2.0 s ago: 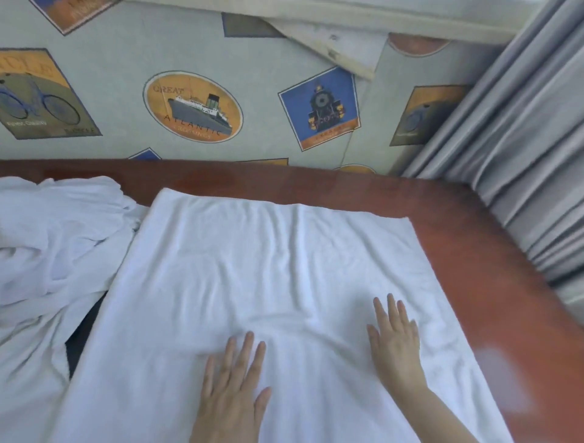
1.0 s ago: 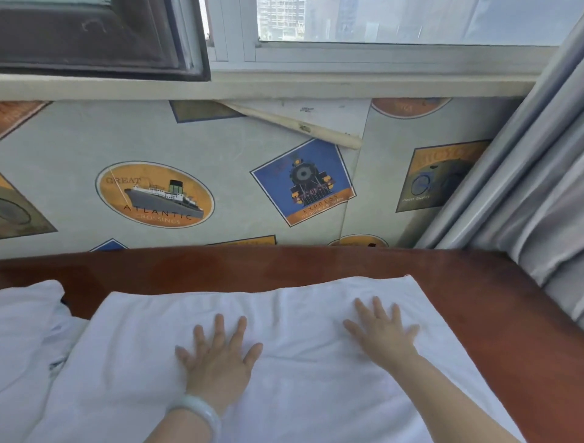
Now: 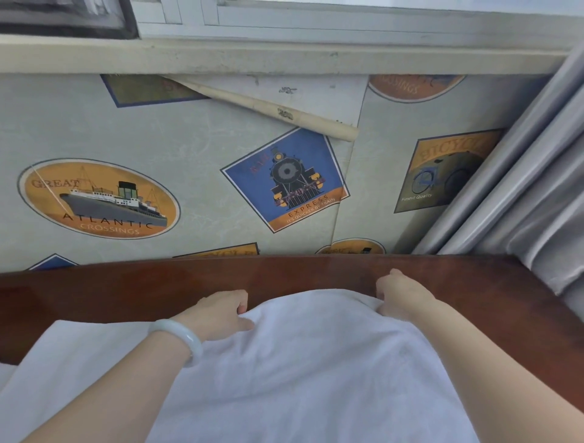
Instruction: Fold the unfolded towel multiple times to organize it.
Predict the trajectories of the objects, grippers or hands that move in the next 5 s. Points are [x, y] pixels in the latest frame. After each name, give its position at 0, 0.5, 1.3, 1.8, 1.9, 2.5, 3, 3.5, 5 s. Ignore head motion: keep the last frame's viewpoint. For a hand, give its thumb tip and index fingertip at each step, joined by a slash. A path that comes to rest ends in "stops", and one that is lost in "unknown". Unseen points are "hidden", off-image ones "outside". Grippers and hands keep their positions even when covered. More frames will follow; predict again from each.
large white towel: [260, 411] [276, 391] outside outside outside outside outside outside outside
left hand: [251, 320]/[237, 315] [228, 277]/[238, 273] outside/[242, 417] outside outside outside outside outside unknown
right hand: [384, 304]/[381, 298] [402, 266]/[401, 264] [317, 428]/[330, 387] outside outside outside outside unknown

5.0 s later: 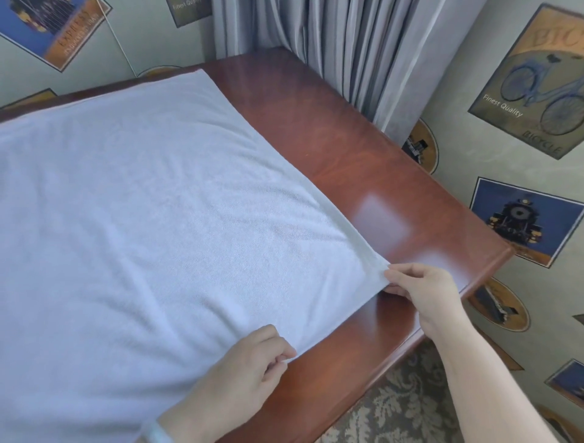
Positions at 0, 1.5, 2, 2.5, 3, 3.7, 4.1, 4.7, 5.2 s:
large white towel: [128, 242] [132, 258] [148, 254] [150, 263] [159, 252] [165, 250] [184, 230] stops
left hand: [287, 356]/[299, 358] outside outside outside outside outside outside [4, 318]/outside outside
right hand: [386, 277]/[385, 275] [235, 360]/[251, 292] outside/[93, 387] outside/[87, 389] outside/[33, 422] outside/[34, 440] [6, 416]/[17, 364] [23, 336]/[43, 300] [1, 282]/[21, 254]

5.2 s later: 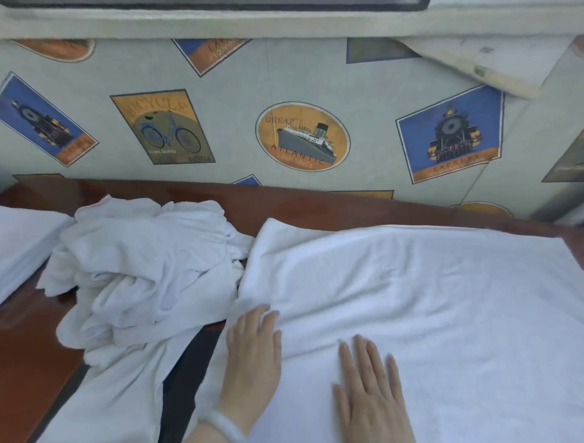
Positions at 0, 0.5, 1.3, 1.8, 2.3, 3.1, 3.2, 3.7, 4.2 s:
large white towel: [411, 361] [407, 364] [384, 308] [369, 305] [367, 304] [366, 297] [362, 299] [366, 300] [352, 297]
left hand: [278, 332]/[277, 315] [242, 262]/[237, 260] [267, 216]/[254, 208] [246, 211]/[265, 206] [261, 209]/[257, 206] [256, 205]/[256, 203] [254, 204]/[255, 201] [322, 241]/[312, 237] [445, 261]/[437, 248]
right hand: [342, 377]/[349, 345] [340, 379]/[347, 344] [316, 277]/[317, 270] [363, 233]/[361, 223] [370, 230]/[373, 222] [388, 214]/[390, 213] [385, 214]/[383, 212] [384, 227]/[393, 216] [520, 242]/[504, 229]

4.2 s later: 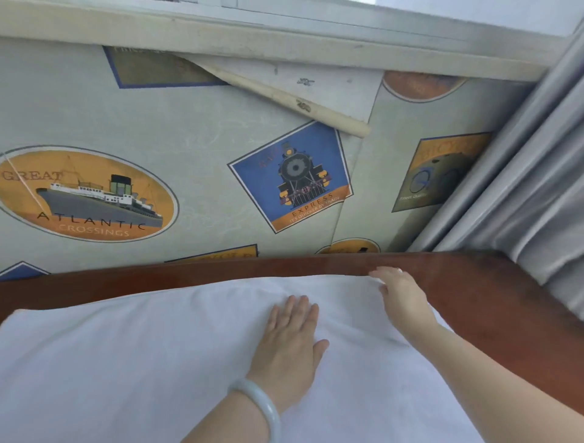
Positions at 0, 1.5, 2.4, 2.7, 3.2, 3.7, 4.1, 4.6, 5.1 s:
large white towel: [228, 402] [264, 384] [262, 381] [244, 380] [267, 374] outside stops
left hand: [320, 340]/[311, 316] [267, 314]/[254, 292] [141, 347]/[140, 318] [78, 327]/[65, 302] [23, 320]/[23, 309] outside/[136, 390] outside outside outside
right hand: [389, 289]/[372, 274] [372, 268]/[379, 258] [209, 317]/[225, 314] [172, 338]/[189, 330] [170, 340]/[185, 325] [205, 414]/[217, 359] outside outside outside

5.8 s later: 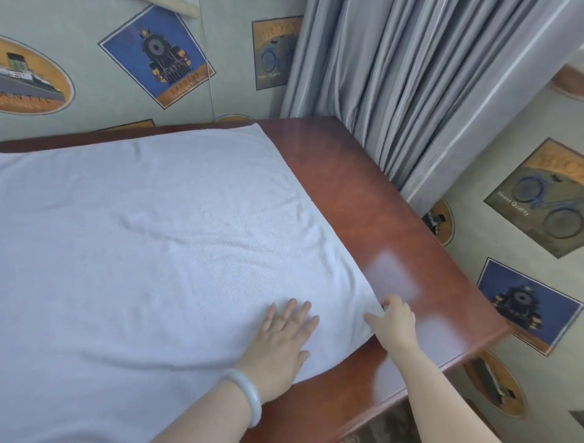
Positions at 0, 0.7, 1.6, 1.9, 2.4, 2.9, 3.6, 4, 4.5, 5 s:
large white towel: [151, 269] [160, 265] [148, 293] [143, 300] [130, 307] [127, 316] [88, 390] [132, 289] [147, 246] [150, 263]
left hand: [303, 357]/[308, 327] [284, 360]/[281, 317] outside outside outside outside outside outside [92, 236]/[88, 225] [127, 324]/[117, 293]
right hand: [366, 318]/[379, 312] [330, 331]/[341, 300] outside/[204, 411] outside outside [228, 411]/[223, 403] [305, 415]/[316, 421] [247, 233]/[243, 241] [175, 221]/[181, 204] [201, 267]/[207, 246]

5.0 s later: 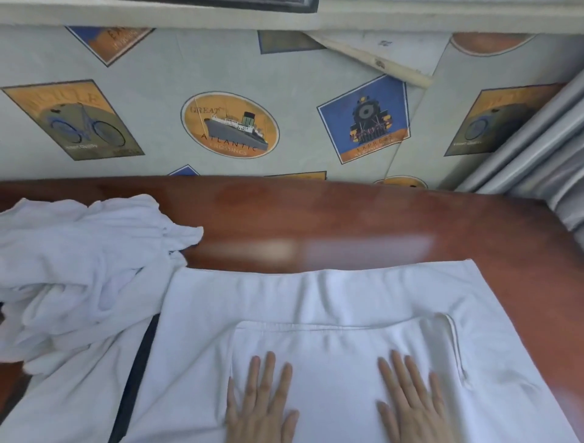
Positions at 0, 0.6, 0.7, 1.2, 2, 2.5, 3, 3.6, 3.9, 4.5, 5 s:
large white towel: [338, 375] [358, 399] [352, 391] [327, 389] [332, 397] [325, 350] [315, 336] [317, 334] [322, 335] [325, 341] [326, 340]
left hand: [290, 423]/[282, 374] outside/[251, 382] outside/[225, 375] outside/[198, 396] [195, 392]/[192, 400] [194, 302]/[181, 299] [187, 298]/[185, 304] [180, 293]/[177, 295] [181, 291]/[172, 296] [321, 312]/[320, 292] [319, 308]/[313, 280]
right hand: [383, 392]/[384, 357] [341, 390]/[337, 361] [328, 363]/[325, 348] [330, 364]/[336, 359] [324, 349]/[329, 359] [320, 305]/[318, 299] [320, 294]/[329, 295] [325, 296]/[328, 293] [324, 282]/[342, 294] [376, 319]/[393, 314] [398, 280]/[412, 281]

